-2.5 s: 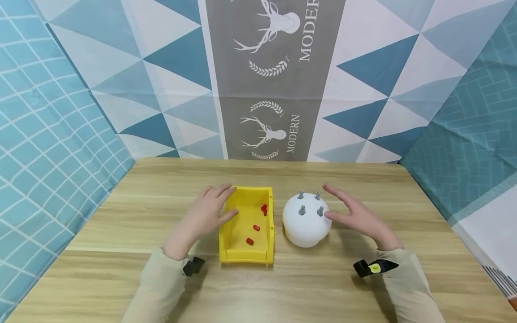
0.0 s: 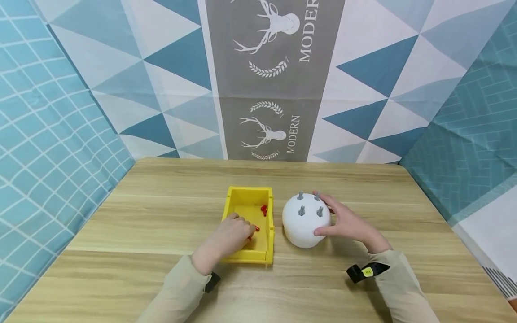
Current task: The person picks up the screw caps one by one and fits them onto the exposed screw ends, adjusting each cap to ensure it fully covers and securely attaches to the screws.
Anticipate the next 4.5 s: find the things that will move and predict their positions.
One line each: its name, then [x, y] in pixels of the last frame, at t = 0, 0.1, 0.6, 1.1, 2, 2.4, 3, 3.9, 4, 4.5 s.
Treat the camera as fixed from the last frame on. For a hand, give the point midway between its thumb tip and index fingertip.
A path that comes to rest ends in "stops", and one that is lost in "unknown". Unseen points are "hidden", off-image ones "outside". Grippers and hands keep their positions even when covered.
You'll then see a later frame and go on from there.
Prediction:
red screw cap: [250, 239] [249, 239] [250, 234] [257, 227] [271, 211] [277, 208] [286, 201] [294, 193] [295, 192] [299, 189]
left hand: [244, 239] [245, 238] [247, 235] [252, 232] [268, 215] [273, 212] [283, 203] [291, 196] [293, 196] [298, 192]

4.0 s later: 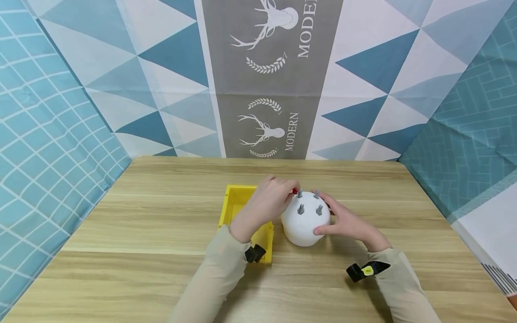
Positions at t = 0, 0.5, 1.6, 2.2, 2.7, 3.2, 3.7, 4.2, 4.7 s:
red screw cap: [294, 191] [299, 188] [311, 189] [316, 189] stops
left hand: [292, 195] [297, 190] [307, 190] [312, 190] [317, 189] stops

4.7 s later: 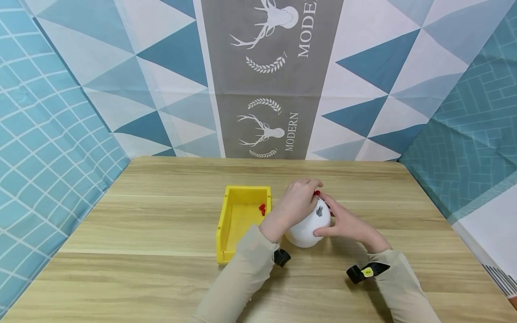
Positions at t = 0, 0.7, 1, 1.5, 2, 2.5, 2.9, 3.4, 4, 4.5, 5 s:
left hand: [317, 191] [307, 188] [299, 186] [287, 186] [274, 190] [268, 197] [264, 204] [256, 210] [252, 221] [251, 226] [251, 228]

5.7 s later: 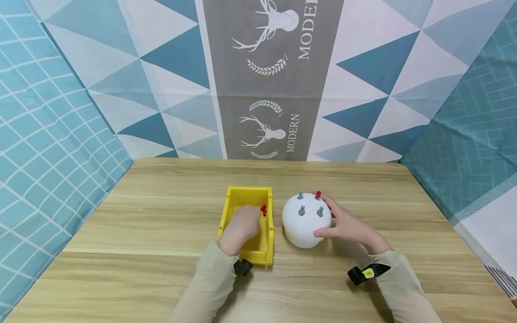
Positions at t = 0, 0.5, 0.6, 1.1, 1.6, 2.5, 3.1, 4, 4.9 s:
red screw cap: hidden hidden hidden hidden [267, 200] [279, 192] [286, 188] [299, 191] [302, 189]
left hand: [250, 224] [250, 221] [251, 220] [256, 207] [263, 203] [276, 193] [285, 192] [293, 190] [300, 189]

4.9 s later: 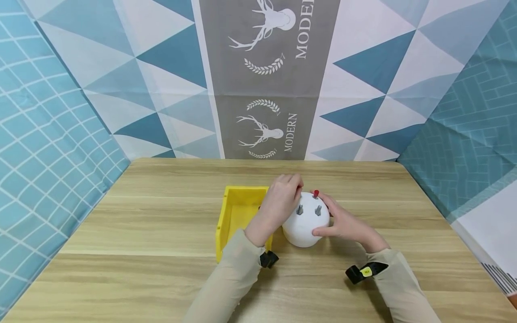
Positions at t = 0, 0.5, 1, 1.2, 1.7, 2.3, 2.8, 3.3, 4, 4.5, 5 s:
left hand: [298, 188] [297, 190] [297, 189] [297, 189] [296, 190] [298, 192] [295, 191] [269, 185] [254, 199] [256, 208] [257, 212]

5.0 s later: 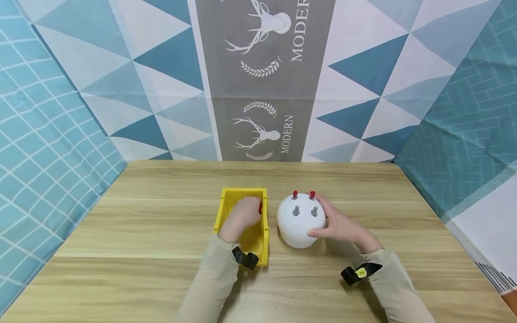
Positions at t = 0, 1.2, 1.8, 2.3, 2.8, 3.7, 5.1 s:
red screw cap: [261, 212] [261, 214] hidden hidden hidden hidden [279, 199]
left hand: [254, 213] [254, 217] [254, 220] [253, 222] [251, 217] [253, 206] [280, 204]

